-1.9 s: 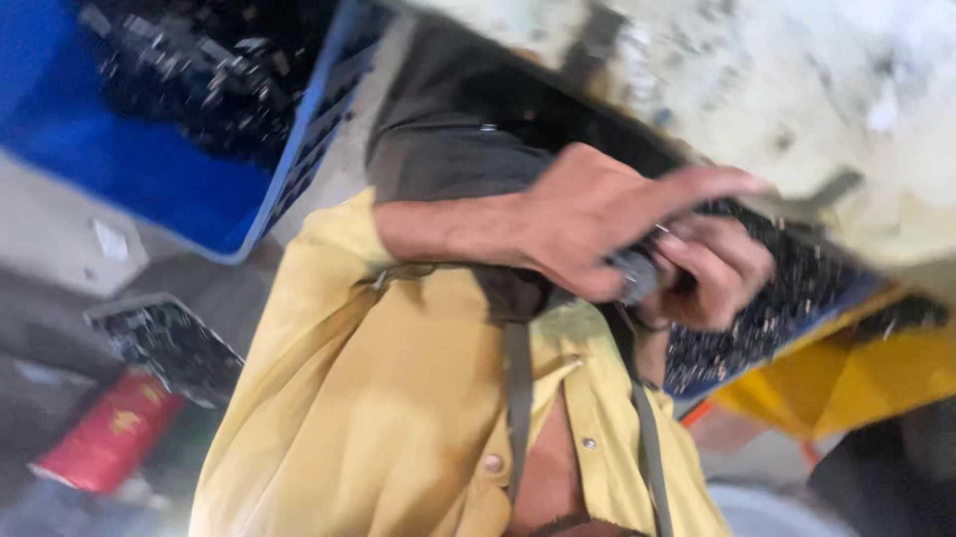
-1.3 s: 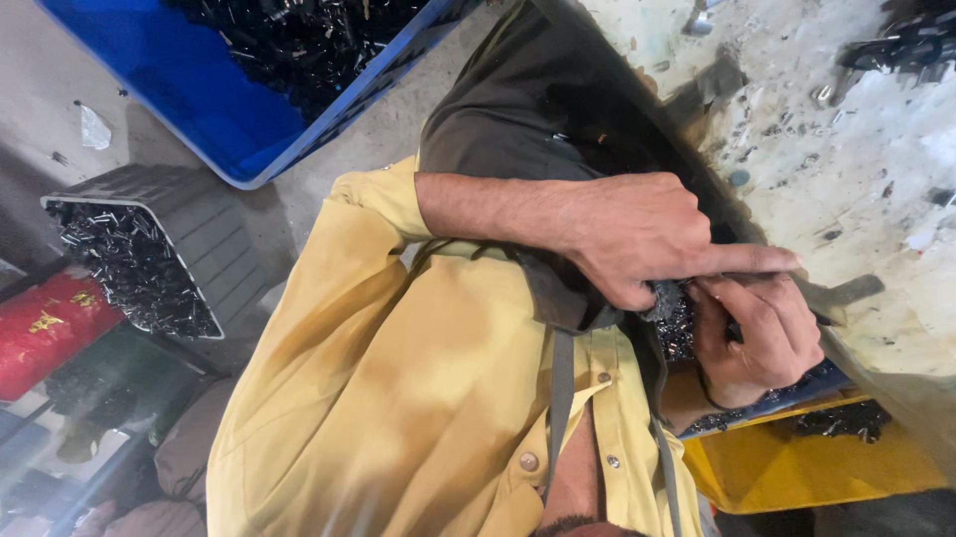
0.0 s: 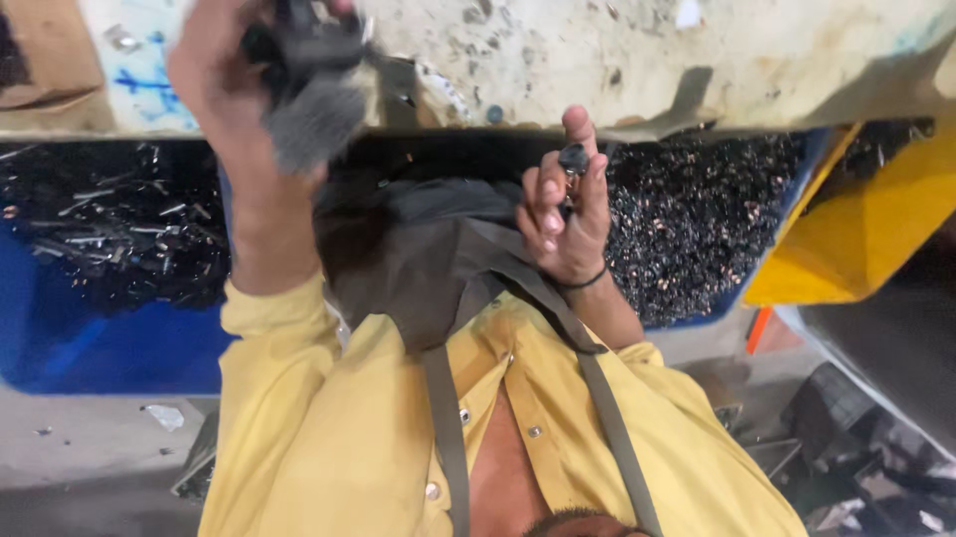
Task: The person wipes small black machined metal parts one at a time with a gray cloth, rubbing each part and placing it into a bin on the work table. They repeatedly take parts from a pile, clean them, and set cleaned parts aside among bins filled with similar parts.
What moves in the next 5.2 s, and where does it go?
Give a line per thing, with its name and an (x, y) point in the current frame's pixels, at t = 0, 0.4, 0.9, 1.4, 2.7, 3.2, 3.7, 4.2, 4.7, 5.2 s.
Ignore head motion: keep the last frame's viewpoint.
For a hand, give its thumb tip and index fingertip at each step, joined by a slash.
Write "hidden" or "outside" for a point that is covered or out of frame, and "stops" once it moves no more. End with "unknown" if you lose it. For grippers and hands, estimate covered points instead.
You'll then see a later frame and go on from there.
gray cloth: (317, 122) (505, 242) (437, 175) (187, 63) (478, 260) (359, 62) outside (494, 256) (238, 229) hidden
handful of small black parts: (574, 167) (549, 212) (555, 185) (561, 161) hidden (571, 151) (571, 155) (579, 139) (588, 121) (573, 210)
black cylindrical housing: (306, 45) (500, 199) (422, 157) (115, 51) hidden hidden hidden hidden hidden hidden
left hand: (354, 123)/(318, 37) (519, 234)/(520, 118) (424, 148)/(409, 103) (193, 29)/outside (464, 266)/(525, 146) (365, 77)/(320, 0) (405, 13)/outside (489, 247)/(528, 137) (237, 242)/(173, 161) outside
right hand: (608, 161)/(577, 121) (563, 230)/(577, 194) (584, 158)/(587, 130) (590, 156)/(552, 114) (494, 243)/(484, 226) (603, 140)/(566, 130) (596, 145)/(580, 126) (493, 229)/(502, 214) (603, 125)/(558, 127) (600, 193)/(547, 197)

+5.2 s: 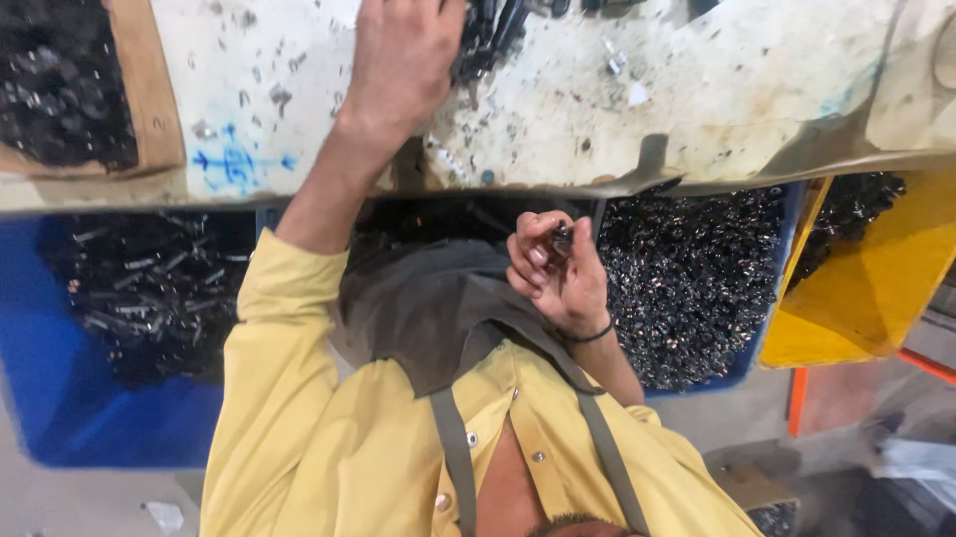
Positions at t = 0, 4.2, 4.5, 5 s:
left hand: (434, 38)/(453, 6) (485, 168)/(456, 137) (474, 157)/(456, 135) (478, 172)/(446, 136)

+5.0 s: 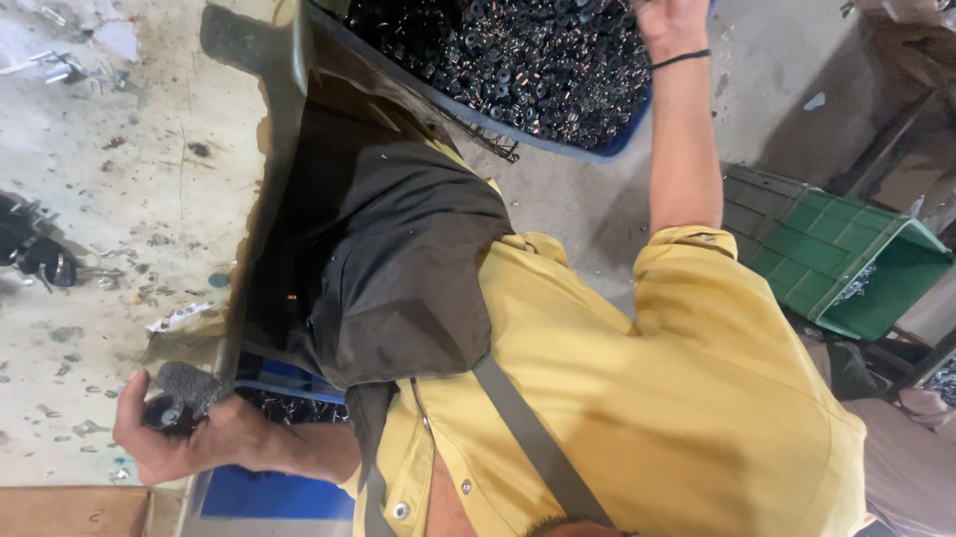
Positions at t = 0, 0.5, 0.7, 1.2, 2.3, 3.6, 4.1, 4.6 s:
gray cloth: (193, 385) (199, 382) (235, 365) (337, 374) (203, 458) (259, 502) (229, 491) (180, 473)
handful of small black parts: hidden hidden (473, 74) (347, 280) (270, 351) (245, 309) (339, 337) (302, 302)
black cylindrical housing: (169, 413) (177, 411) (211, 396) (301, 359) (186, 480) hidden hidden hidden
left hand: (181, 372)/(138, 375) (186, 360)/(147, 370) (225, 350)/(183, 350) (340, 340)/(250, 312) (181, 434)/(124, 453) (263, 494)/(197, 508) (111, 289)/(92, 281) (177, 446)/(187, 380)

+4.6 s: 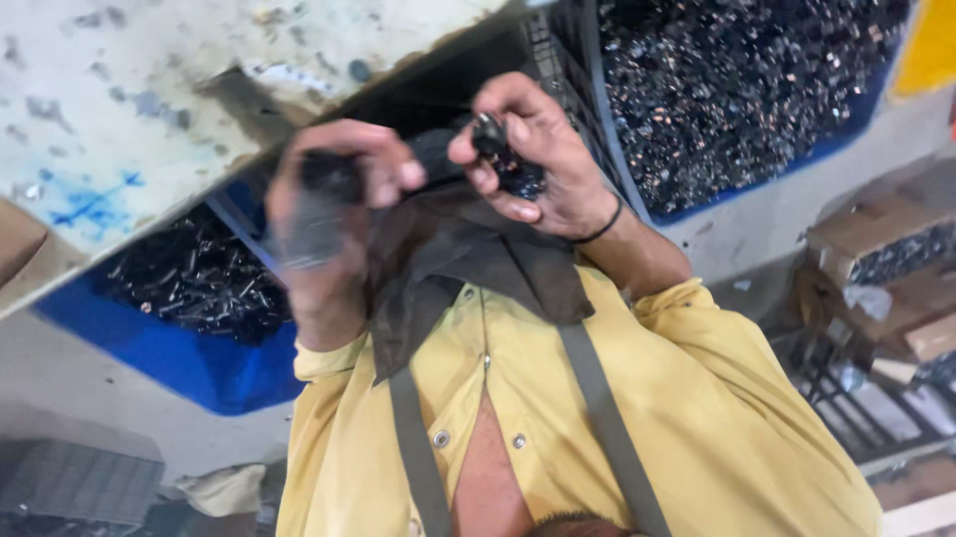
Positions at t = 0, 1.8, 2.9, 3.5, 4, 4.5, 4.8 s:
gray cloth: (311, 231) hidden (412, 269) (220, 243) (206, 142) outside (425, 223)
handful of small black parts: (506, 157) (470, 143) hidden (483, 82) (619, 152) (535, 115) (471, 187)
black cylindrical housing: hidden hidden hidden hidden hidden outside (396, 185)
right hand: (517, 123)/(494, 113) (489, 95)/(426, 96) (409, 241)/(386, 228) (498, 39)/(454, 63) (658, 129)/(637, 103) (568, 112)/(557, 94) (476, 200)/(497, 179)

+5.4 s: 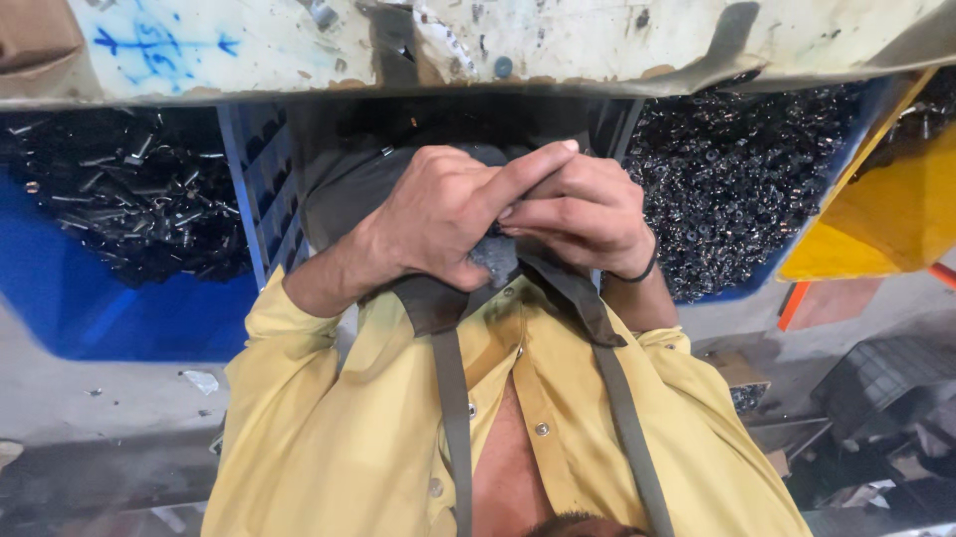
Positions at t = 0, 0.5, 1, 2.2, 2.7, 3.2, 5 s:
gray cloth: (496, 258) (497, 256) (498, 247) (223, 38) (506, 227) hidden hidden
handful of small black parts: hidden hidden hidden (567, 161) (559, 155) (550, 149) (550, 144)
black cylindrical housing: hidden hidden hidden (287, 0) (478, 190) hidden hidden
left hand: (489, 260)/(561, 138) (487, 252)/(554, 128) (483, 247)/(542, 122) (318, 25)/(295, 13) (527, 221)/(513, 170) outside/(48, 49) unknown
right hand: (513, 232)/(513, 214) (516, 228)/(519, 208) (504, 218)/(511, 204) (605, 139)/(580, 129) (531, 185)/(535, 170) (579, 105)/(538, 88) (585, 115)/(530, 131)

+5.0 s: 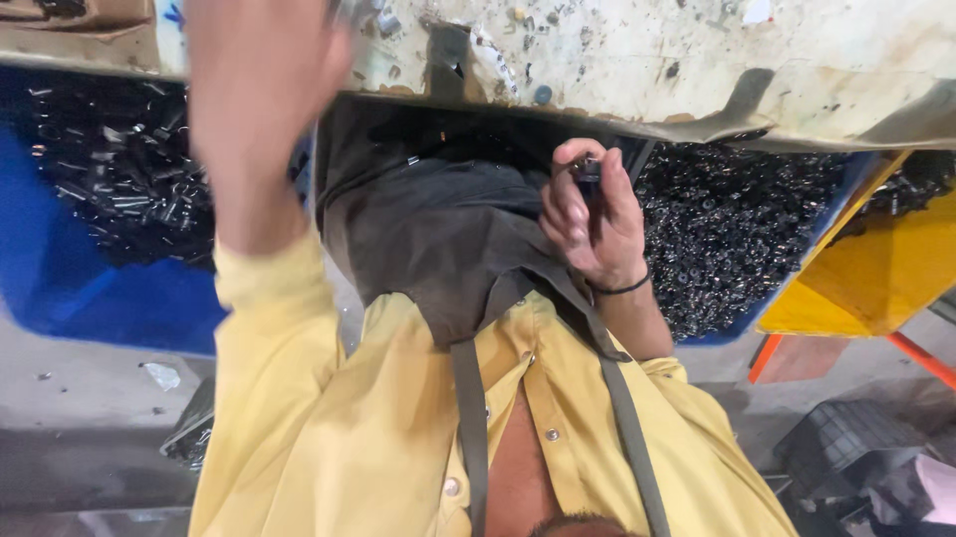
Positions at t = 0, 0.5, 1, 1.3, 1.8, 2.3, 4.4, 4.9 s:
gray cloth: hidden (319, 22) (522, 267) (476, 254) hidden hidden hidden hidden
handful of small black parts: (586, 175) (582, 179) (533, 222) (559, 205) (594, 182) (581, 188) hidden hidden
right hand: (622, 153)/(569, 161) (612, 183)/(597, 169) (527, 235)/(545, 221) (504, 230)/(498, 211) (623, 177)/(574, 168) (610, 196)/(603, 170) (711, 285)/(730, 287) (757, 309)/(754, 287)

